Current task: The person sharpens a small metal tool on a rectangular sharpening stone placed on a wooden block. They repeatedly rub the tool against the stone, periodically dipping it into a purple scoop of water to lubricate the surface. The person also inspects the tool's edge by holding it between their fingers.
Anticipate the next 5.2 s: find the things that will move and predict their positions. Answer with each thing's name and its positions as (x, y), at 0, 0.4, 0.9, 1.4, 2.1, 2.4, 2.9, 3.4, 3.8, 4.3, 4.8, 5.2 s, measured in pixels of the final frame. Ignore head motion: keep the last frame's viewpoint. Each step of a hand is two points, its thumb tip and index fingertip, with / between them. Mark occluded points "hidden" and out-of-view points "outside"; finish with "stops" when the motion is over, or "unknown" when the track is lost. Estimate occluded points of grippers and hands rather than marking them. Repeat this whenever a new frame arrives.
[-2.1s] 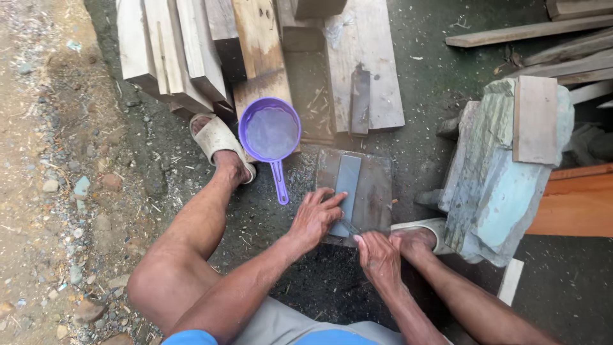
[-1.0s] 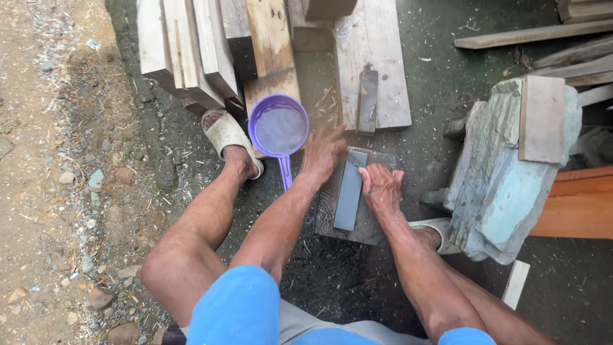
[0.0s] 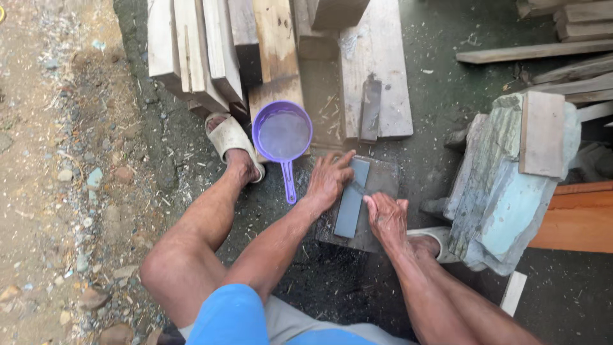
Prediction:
small flat metal blade: (357, 188) (355, 175) (348, 197) (350, 221) (350, 184) (342, 228) (342, 214) (347, 202) (351, 225) (347, 209) (345, 188) (345, 207)
left hand: (345, 183)/(348, 183) (343, 172)/(342, 175) (333, 192)/(338, 190) (341, 203)/(343, 202) (339, 186)/(340, 185) (329, 208)/(334, 205) (330, 208)/(335, 206) (336, 200)/(339, 197) (344, 211)/(346, 210) (336, 202)/(339, 202) (330, 191)/(335, 187) (335, 200)/(338, 196)
right hand: (367, 204)/(372, 210) (363, 193)/(365, 195) (356, 210)/(358, 213) (359, 229)/(361, 239) (357, 200)/(362, 208) (352, 228)/(354, 232) (351, 222)/(354, 227) (355, 215)/(358, 219) (359, 233)/(358, 236) (355, 218)/(358, 222) (351, 202)/(356, 208) (353, 217)/(355, 220)

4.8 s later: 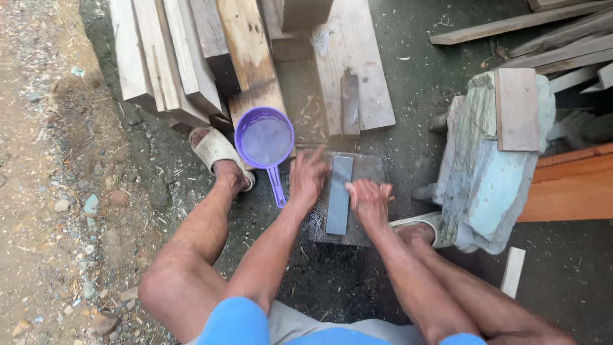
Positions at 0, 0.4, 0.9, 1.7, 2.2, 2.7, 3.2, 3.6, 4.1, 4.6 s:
small flat metal blade: (340, 177) (343, 197) (346, 182) (367, 200) (357, 228) (359, 212) (300, 139) (288, 131) (277, 123) (347, 143)
left hand: (325, 182)/(330, 177) (331, 191)/(333, 186) (333, 180)/(337, 176) (353, 198)/(355, 184) (350, 229)/(346, 221) (349, 210)/(342, 206) (306, 168)/(288, 154) (286, 188)/(282, 177) (287, 175)/(284, 166) (306, 172)/(303, 164)
right hand: (348, 192)/(354, 197) (352, 207)/(354, 210) (355, 200)/(358, 204) (375, 204)/(372, 215) (363, 241)/(359, 227) (363, 219)/(365, 211) (315, 142)/(314, 134) (272, 135)/(278, 134) (278, 113)/(270, 113) (351, 132)/(344, 125)

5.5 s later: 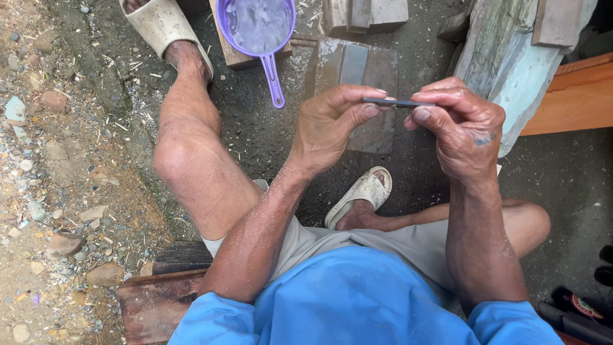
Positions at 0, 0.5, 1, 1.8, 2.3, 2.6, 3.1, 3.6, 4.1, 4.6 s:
small flat metal blade: (397, 103) (400, 117) (356, 120) (348, 128) (350, 105) (356, 73) (351, 72) (347, 96) (349, 124) (344, 131)
left hand: (376, 111)/(381, 94) (376, 116)/(386, 105) (331, 98)/(341, 82) (334, 119)/(336, 117) (332, 97)/(333, 96) (346, 62)/(340, 65) (335, 68)/(337, 66) (327, 82)/(340, 84) (335, 99)/(340, 104) (333, 106)/(337, 106)
right hand: (418, 112)/(419, 102) (415, 127)/(425, 104) (369, 126)/(365, 128) (360, 144)/(364, 143) (361, 121)/(361, 128) (365, 100)/(368, 106) (358, 98)/(364, 106) (359, 112)/(359, 112) (358, 131)/(358, 134) (353, 130)/(354, 131)

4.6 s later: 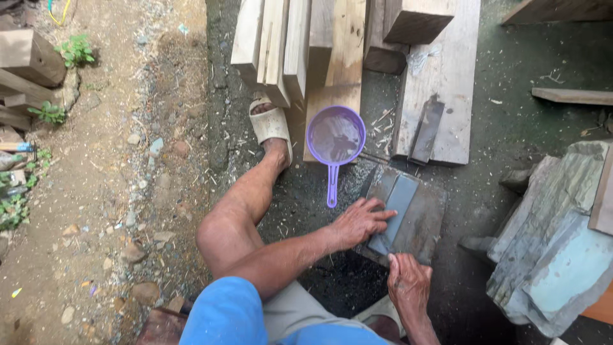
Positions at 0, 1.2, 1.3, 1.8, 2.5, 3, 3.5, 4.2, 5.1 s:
small flat metal blade: (387, 243) (397, 210) (386, 247) (384, 239) (397, 203) (395, 223) (384, 251) (406, 193) (404, 196)
left hand: (383, 218)/(387, 218) (387, 198)/(389, 199) (381, 215)/(385, 220) (380, 215)/(385, 217) (380, 201)/(384, 199) (387, 208)/(385, 207) (376, 231)/(379, 231) (395, 187)/(393, 185) (393, 191)/(392, 191)
right hand: (395, 245)/(397, 247) (404, 228)/(406, 236) (402, 245)/(399, 245) (392, 245)/(394, 247) (403, 215)/(406, 220) (406, 238)/(402, 243) (395, 256)/(395, 260) (410, 212)/(413, 219) (406, 221)/(408, 229)

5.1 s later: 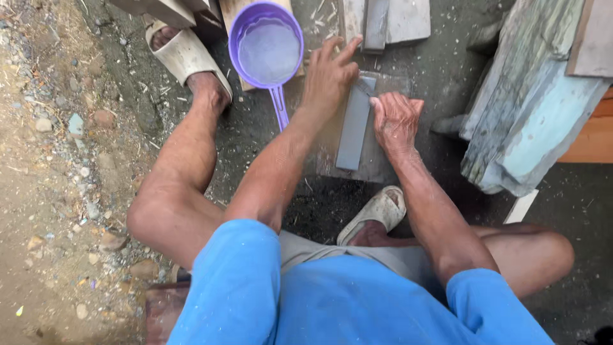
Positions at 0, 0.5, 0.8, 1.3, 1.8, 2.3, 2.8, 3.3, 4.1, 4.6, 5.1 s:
small flat metal blade: (365, 89) (366, 102) (357, 116) (366, 87) (376, 122) (393, 196) (377, 195) (375, 171) (395, 177) (353, 159) (362, 101)
left hand: (351, 87)/(350, 87) (359, 92)/(355, 94) (342, 111)/(341, 110) (352, 77)/(351, 78) (365, 138)/(364, 124) (377, 196)/(387, 181) (381, 212)/(392, 181) (359, 173)/(367, 144) (366, 159)/(393, 168) (339, 151)/(344, 165) (350, 101)/(346, 111)
right hand: (373, 118)/(378, 126) (375, 123)/(380, 131) (364, 127)/(368, 138) (376, 106)/(382, 115) (356, 169)/(353, 164) (405, 201)/(410, 195) (406, 198)/(390, 186) (387, 200)/(381, 195) (402, 201)/(405, 202) (366, 177)/(366, 170) (372, 114)/(371, 110)

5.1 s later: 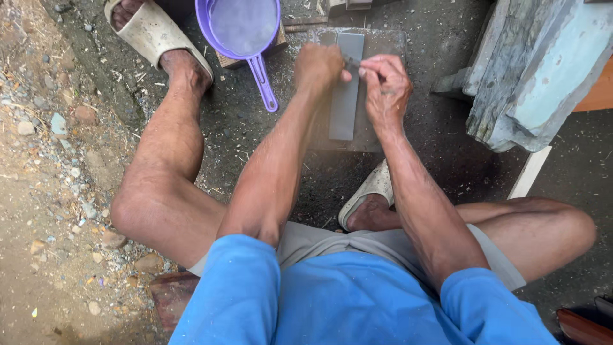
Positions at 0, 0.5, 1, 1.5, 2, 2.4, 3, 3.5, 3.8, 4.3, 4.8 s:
small flat metal blade: (352, 64) (341, 83) (350, 114) (344, 139) (340, 137) (345, 138) (337, 84) (347, 66) (345, 130) (337, 104) (345, 78)
left hand: (340, 67)/(336, 80) (334, 92)/(331, 84) (339, 108)/(333, 110) (329, 107)/(331, 120) (331, 116)/(329, 126) (337, 116)/(335, 126) (331, 95)/(324, 94) (331, 63)/(333, 81) (338, 115)/(333, 113) (329, 117)/(322, 116) (342, 94)/(327, 89)
right hand: (364, 78)/(363, 72) (356, 84)/(351, 90) (365, 110)/(358, 115) (361, 126)/(356, 128) (358, 122)/(351, 122) (360, 124)/(354, 123) (351, 89)/(347, 92) (364, 90)/(361, 86) (361, 123)/(355, 122) (350, 109)/(347, 112) (361, 98)/(359, 94)

